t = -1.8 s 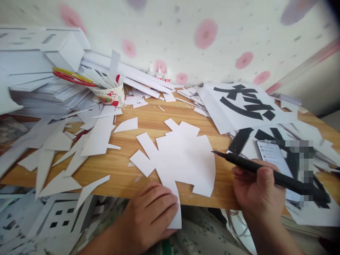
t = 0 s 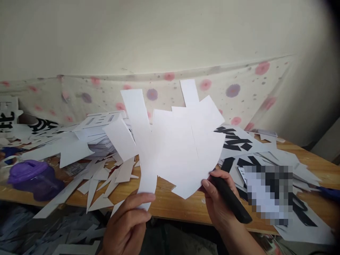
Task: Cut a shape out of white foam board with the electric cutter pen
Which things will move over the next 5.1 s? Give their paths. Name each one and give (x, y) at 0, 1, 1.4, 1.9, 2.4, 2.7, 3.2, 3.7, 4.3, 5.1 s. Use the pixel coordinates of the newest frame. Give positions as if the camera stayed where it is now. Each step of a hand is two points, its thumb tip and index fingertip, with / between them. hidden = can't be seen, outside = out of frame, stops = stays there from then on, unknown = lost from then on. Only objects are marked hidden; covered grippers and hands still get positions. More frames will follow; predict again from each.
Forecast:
white foam board cutout: (174, 145) (171, 157) (171, 156) (175, 168) (185, 192) (182, 191) (178, 186) stops
black cutter pen: (229, 198) (219, 195) (217, 193) (229, 185) (250, 192) (221, 176) (185, 178) (182, 179) (182, 175) (183, 179)
left hand: (140, 214)/(149, 221) (152, 180)/(151, 174) (154, 181)/(154, 176) (156, 189)/(156, 185) (162, 188)/(163, 182) (159, 190)/(163, 188) (165, 228)/(173, 206) (161, 210)/(172, 206) (160, 209)/(173, 205) (157, 210)/(172, 204)
right hand: (204, 180)/(213, 176) (201, 182)/(208, 176) (197, 182)/(205, 176) (213, 175)/(219, 172) (229, 179)/(235, 173) (218, 172)/(208, 167) (174, 179)/(180, 184) (169, 183)/(175, 186) (167, 184)/(173, 184) (168, 188)/(175, 188)

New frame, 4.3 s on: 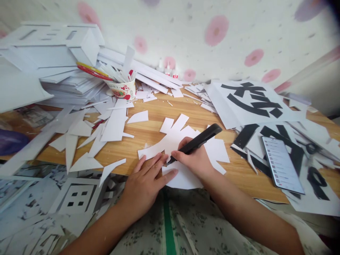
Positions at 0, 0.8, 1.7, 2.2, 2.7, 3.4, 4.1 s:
white foam board cutout: (181, 149) (181, 149) (181, 149) (181, 149) (181, 149) (181, 149) (188, 157)
black cutter pen: (195, 143) (196, 147) (197, 145) (200, 145) (209, 146) (225, 144) (231, 143)
left hand: (161, 175)/(177, 172) (157, 175)/(176, 171) (156, 175)/(175, 171) (155, 176)/(175, 170) (155, 177)/(175, 170) (159, 179)/(175, 171) (181, 188)/(182, 169)
right hand: (172, 152)/(181, 153) (173, 157)/(183, 157) (176, 155)/(184, 155) (178, 155)/(187, 155) (185, 153)/(196, 155) (201, 144)/(209, 149) (200, 141)/(206, 142)

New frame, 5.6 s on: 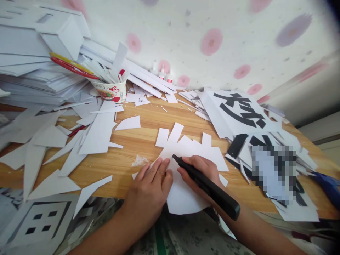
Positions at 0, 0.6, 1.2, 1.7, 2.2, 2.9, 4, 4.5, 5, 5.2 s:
white foam board cutout: (183, 166) (183, 166) (183, 166) (183, 166) (183, 166) (188, 169) (185, 177) stops
black cutter pen: (207, 186) (211, 192) (220, 205) (227, 220) (236, 228) (266, 186) (202, 131) (194, 131) (188, 130) (188, 129)
left hand: (165, 181)/(171, 171) (165, 183)/(171, 172) (161, 185)/(172, 172) (159, 186)/(171, 172) (158, 185)/(171, 171) (162, 210)/(166, 174) (168, 191)/(168, 168) (167, 190)/(168, 168) (166, 187)/(168, 167) (166, 187)/(169, 167)
right hand: (181, 169)/(182, 166) (184, 174)/(186, 171) (191, 183)/(192, 180) (196, 191)/(196, 188) (201, 198)/(202, 196) (236, 171)/(235, 167) (183, 138)/(185, 138) (177, 139)/(182, 143) (173, 140)/(177, 142) (174, 139)/(177, 140)

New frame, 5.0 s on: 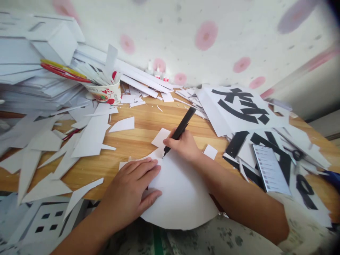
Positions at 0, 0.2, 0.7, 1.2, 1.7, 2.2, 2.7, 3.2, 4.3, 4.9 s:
black cutter pen: (180, 130) (180, 128) (182, 127) (185, 126) (207, 127) (204, 150) (202, 153) (202, 156) (199, 172) (198, 176)
left hand: (158, 189)/(161, 168) (158, 189)/(161, 168) (157, 190)/(161, 169) (157, 190)/(160, 169) (159, 184)/(162, 169) (163, 174)/(166, 158) (163, 174)/(166, 157) (163, 175)/(166, 156) stops
right hand: (165, 141)/(169, 142) (165, 139)/(169, 141) (168, 137)/(171, 138) (170, 135)/(174, 139) (184, 128)/(191, 135) (180, 149)/(184, 147) (179, 151)/(183, 150) (179, 152)/(182, 150) (178, 162)/(185, 168) (177, 165)/(186, 170)

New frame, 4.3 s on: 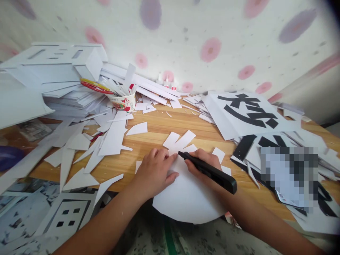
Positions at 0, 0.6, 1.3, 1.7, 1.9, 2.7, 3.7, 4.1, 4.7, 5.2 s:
black cutter pen: (209, 171) (208, 174) (214, 166) (213, 166) (213, 167) (208, 178) (213, 173) (214, 170) (212, 174) (213, 177)
right hand: (189, 162)/(195, 166) (189, 164)/(197, 169) (190, 160)/(188, 154) (190, 159)/(188, 154) (190, 159)/(188, 154) (188, 162)/(186, 161) (192, 161)/(190, 159) (191, 160)/(190, 158) (192, 162)/(188, 159) (192, 164)/(189, 162)

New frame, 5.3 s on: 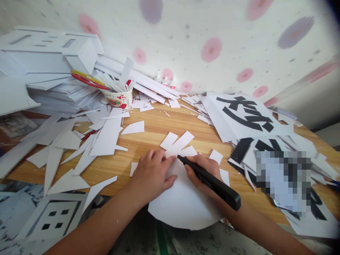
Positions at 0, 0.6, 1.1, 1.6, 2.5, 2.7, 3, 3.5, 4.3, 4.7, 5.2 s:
white foam board cutout: (184, 179) (184, 179) (186, 181) (186, 180) (191, 197) stops
black cutter pen: (210, 181) (215, 184) (264, 167) (260, 202) (221, 159) (220, 162) (218, 163) (218, 164) (218, 165) (219, 166) (218, 162)
left hand: (173, 175)/(174, 157) (172, 174)/(174, 158) (158, 170)/(161, 157) (149, 170)/(157, 158) (171, 192)/(176, 177) stops
right hand: (189, 167)/(187, 165) (191, 168)/(189, 168) (240, 153)/(239, 152) (236, 184)/(230, 178) (199, 156)/(202, 163) (196, 157)/(201, 166) (194, 159)/(201, 168) (190, 164)/(201, 171) (191, 163)/(199, 171) (192, 165)/(204, 175) (192, 170)/(189, 166)

